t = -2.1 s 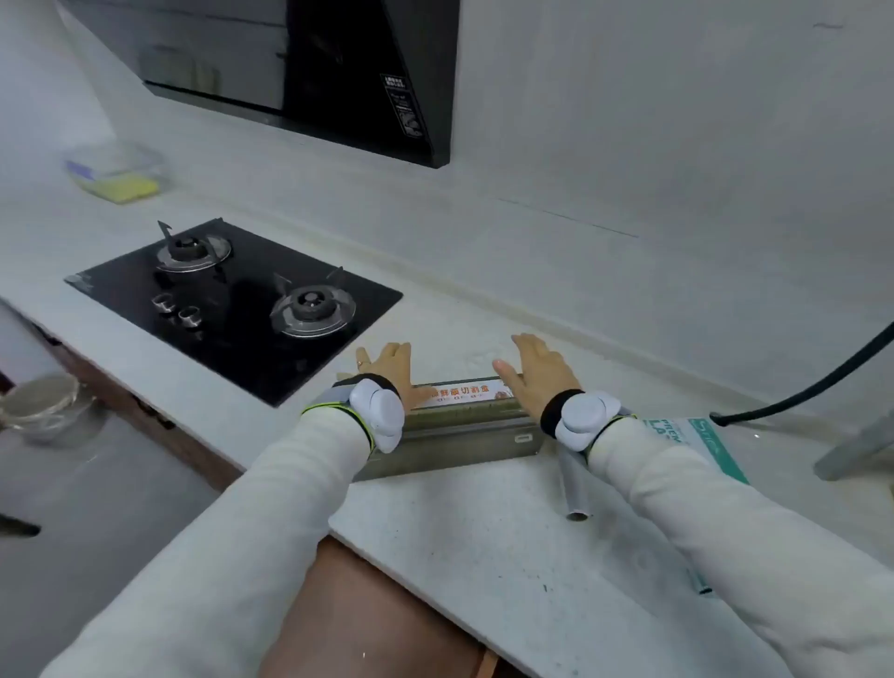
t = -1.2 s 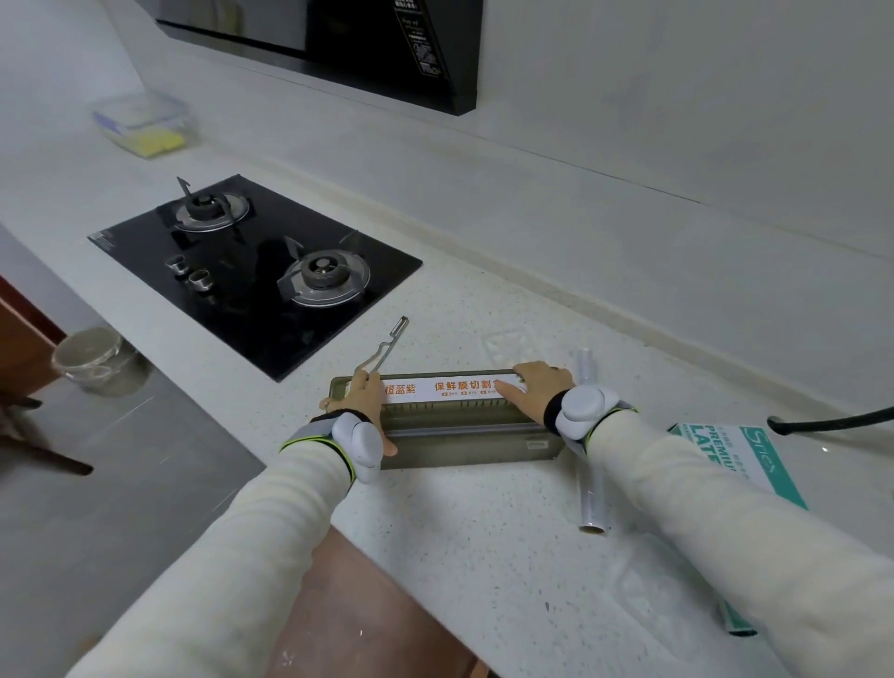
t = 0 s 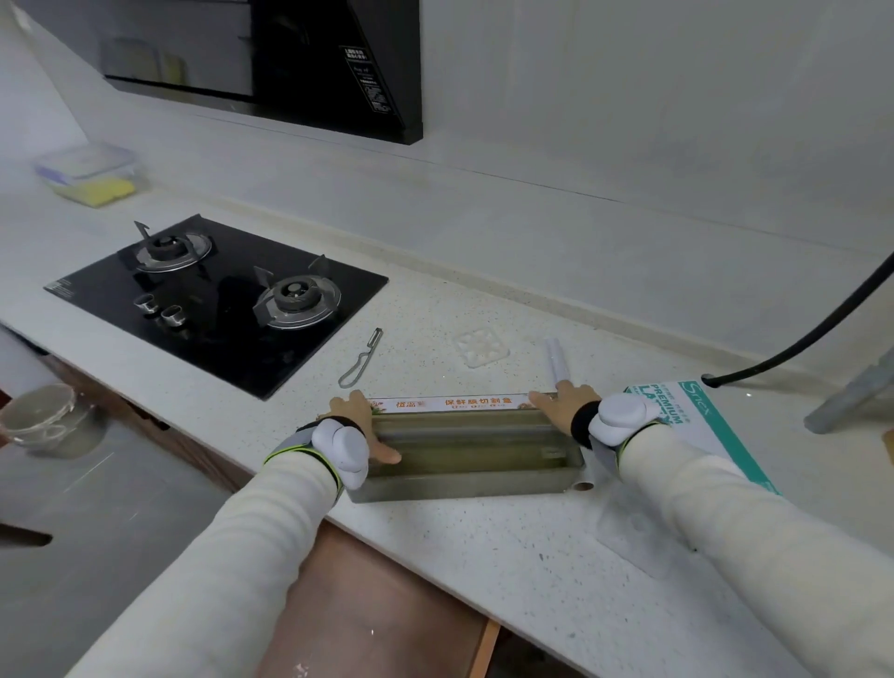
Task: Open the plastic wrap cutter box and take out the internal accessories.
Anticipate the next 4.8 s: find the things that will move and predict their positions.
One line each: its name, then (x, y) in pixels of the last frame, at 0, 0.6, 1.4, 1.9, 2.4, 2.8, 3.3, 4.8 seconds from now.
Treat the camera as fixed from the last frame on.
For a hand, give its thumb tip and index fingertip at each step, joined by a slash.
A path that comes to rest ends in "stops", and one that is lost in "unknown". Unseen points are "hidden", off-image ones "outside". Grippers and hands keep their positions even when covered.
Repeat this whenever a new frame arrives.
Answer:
olive translucent plastic wrap cutter box: (461, 450) (460, 430) (465, 429) (470, 437) (471, 438) (464, 430) stops
clear square plastic fixing bracket: (636, 533) (636, 533) (636, 533) (636, 533) (636, 533) (636, 533) (636, 533) (544, 418)
left hand: (396, 458)/(357, 404) (383, 344)/(336, 348) (387, 357)/(357, 361) (393, 373)/(367, 380) (422, 379)/(392, 371) (556, 394)/(544, 376) (657, 494)/(635, 468) (537, 409)/(530, 417)
right hand: (531, 391)/(562, 387) (542, 340)/(571, 342) (528, 346)/(552, 349) (523, 362)/(539, 373) (549, 374)/(562, 383) (623, 424)/(641, 414) (674, 495)/(680, 508) (539, 425)/(551, 382)

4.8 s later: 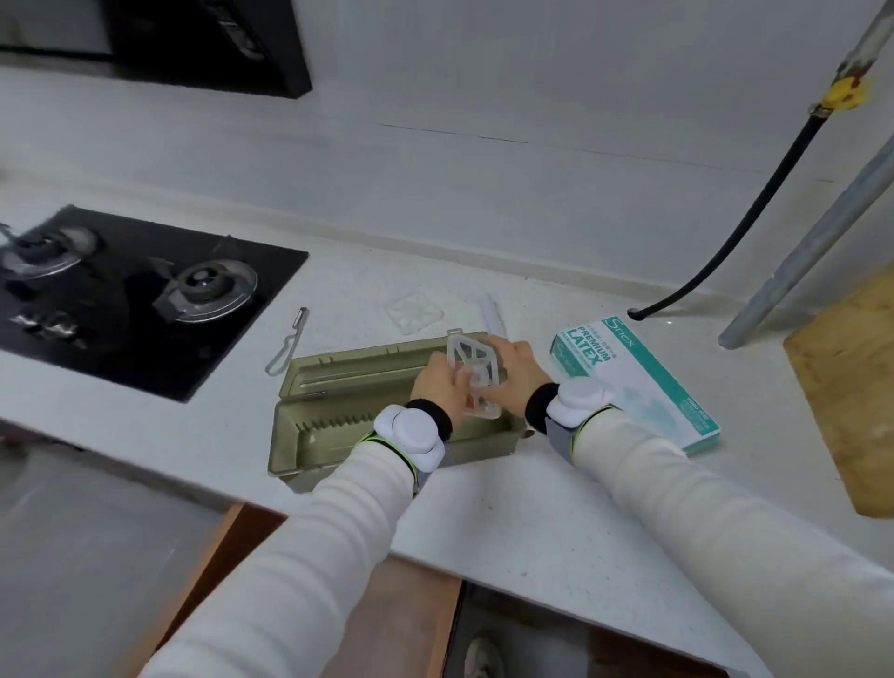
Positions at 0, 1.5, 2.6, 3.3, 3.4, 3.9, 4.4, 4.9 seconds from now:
olive translucent plastic wrap cutter box: (384, 408) (384, 408) (397, 395) stops
clear square plastic fixing bracket: (475, 375) (276, 405) (279, 413) (279, 418) (280, 417) (276, 415) (284, 422) (287, 421)
left hand: (464, 368)/(459, 376) (259, 414)/(256, 413) (265, 424)/(256, 421) (264, 433)/(260, 429) (262, 433)/(260, 429) (259, 428)/(253, 427) (273, 438)/(262, 429) (275, 441)/(267, 425)
right hand: (468, 383)/(477, 338) (316, 396)/(284, 387) (332, 403)/(320, 388) (333, 405)/(319, 390) (333, 405)/(320, 389) (332, 412)/(321, 389) (329, 422)/(319, 390) (326, 421)/(316, 388)

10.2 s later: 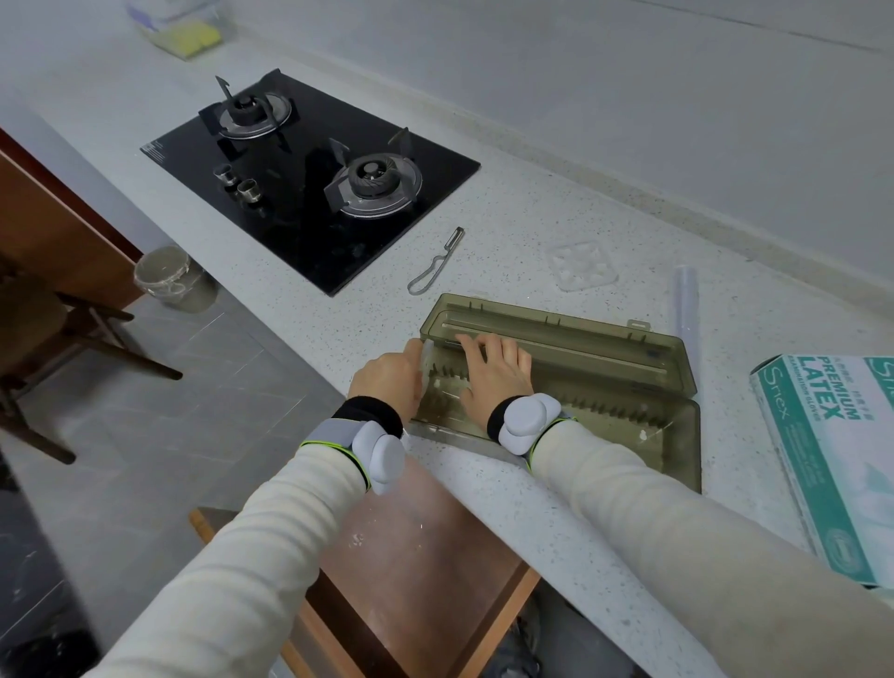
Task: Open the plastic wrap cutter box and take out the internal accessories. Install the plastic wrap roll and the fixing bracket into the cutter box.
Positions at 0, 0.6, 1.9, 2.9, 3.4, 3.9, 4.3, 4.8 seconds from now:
plastic wrap roll: (689, 337) (689, 337) (689, 337) (689, 337) (689, 337) (689, 337) (717, 354) (752, 346)
clear square plastic fixing bracket: (425, 368) (421, 365) (415, 387) (424, 376) stops
left hand: (411, 366)/(409, 347) (427, 354)/(404, 354) (418, 363)/(404, 395) (541, 331)/(535, 312) (666, 318)/(662, 312) (685, 327)/(674, 313) (688, 334)/(678, 316) (721, 316)/(697, 290)
right hand: (462, 381)/(463, 333) (464, 383)/(463, 334) (470, 385)/(461, 335) (633, 329)/(653, 297) (695, 345)/(727, 354) (699, 364)/(704, 374) (690, 367)/(715, 362) (712, 349)/(732, 348)

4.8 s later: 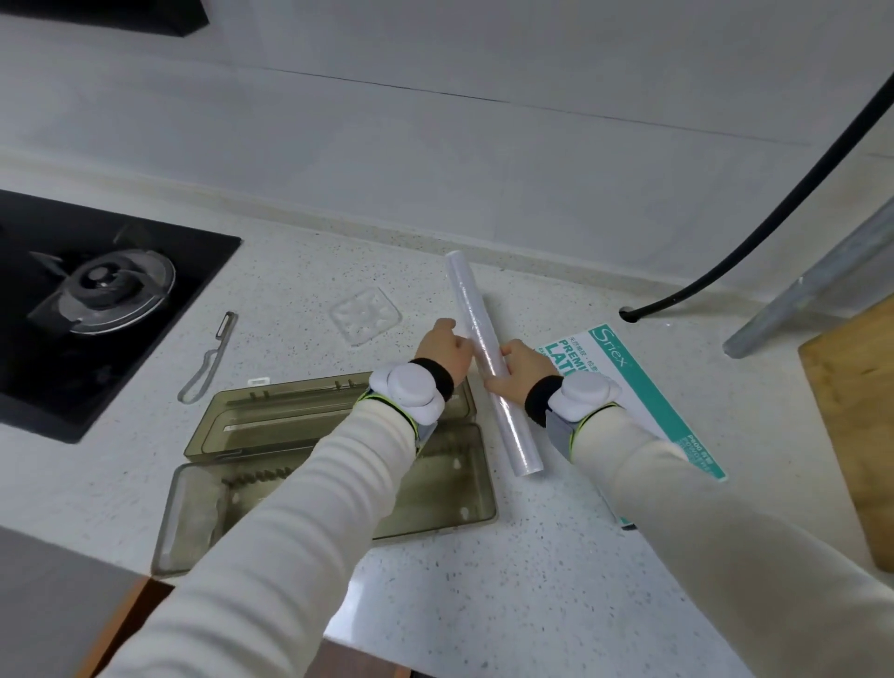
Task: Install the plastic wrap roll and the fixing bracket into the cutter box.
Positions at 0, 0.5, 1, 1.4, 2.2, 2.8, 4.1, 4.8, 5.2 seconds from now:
plastic wrap roll: (492, 361) (406, 416) (329, 472) (332, 478) (323, 486) (314, 519) (338, 520) (345, 485) (331, 491)
left hand: (468, 338)/(450, 318) (389, 384)/(392, 389) (339, 452)/(344, 439) (282, 457)/(224, 418) (267, 436)/(261, 437) (254, 450)/(243, 463) (247, 463)/(234, 479) (178, 486)/(171, 482) (179, 511)/(194, 510)
right hand: (475, 367)/(496, 357) (432, 431)/(422, 390) (358, 472)/(363, 425) (382, 470)/(377, 424) (378, 480)/(366, 415) (339, 468)/(336, 463) (328, 506)/(339, 473) (342, 494)/(347, 455) (318, 506)/(326, 468)

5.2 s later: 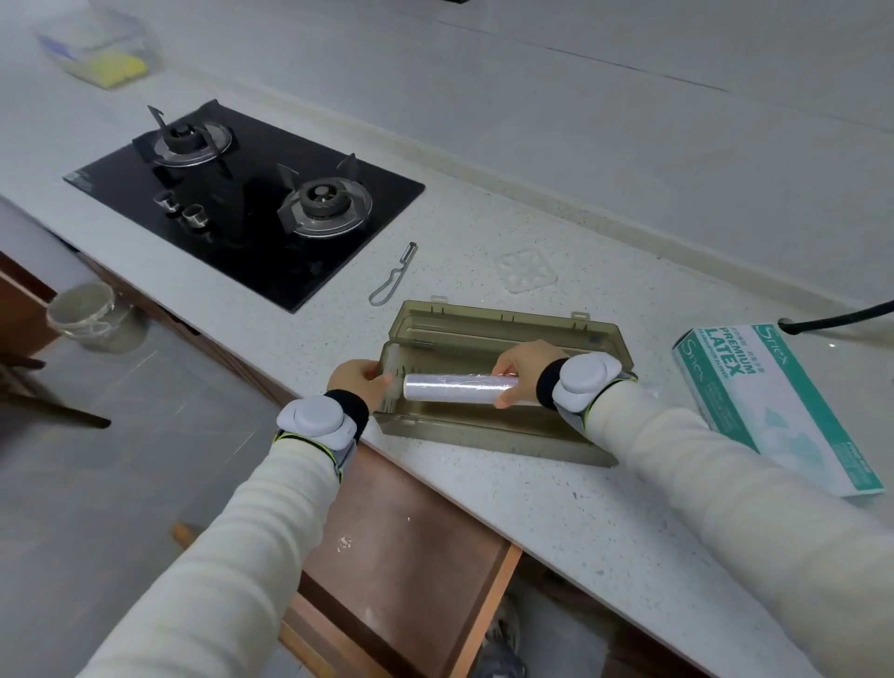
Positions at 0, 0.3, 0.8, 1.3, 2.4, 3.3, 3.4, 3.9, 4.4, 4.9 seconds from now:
plastic wrap roll: (506, 390) (497, 390) (490, 395) (490, 398) (491, 402) (512, 406) stops
left hand: (388, 371)/(393, 377) (382, 374)/(383, 368) (382, 374)/(380, 365) (383, 374)/(378, 365) (390, 367)/(372, 359) (489, 274)/(487, 274) (495, 273)/(495, 277) (513, 270)/(499, 267) stops
right hand: (492, 399)/(494, 376) (481, 398)/(485, 376) (474, 404)/(476, 382) (474, 407)/(475, 386) (480, 391)/(481, 371) (548, 291)/(547, 288) (550, 285)/(550, 285) (547, 275)/(550, 273) (537, 277)/(552, 264) (560, 273)/(566, 293)

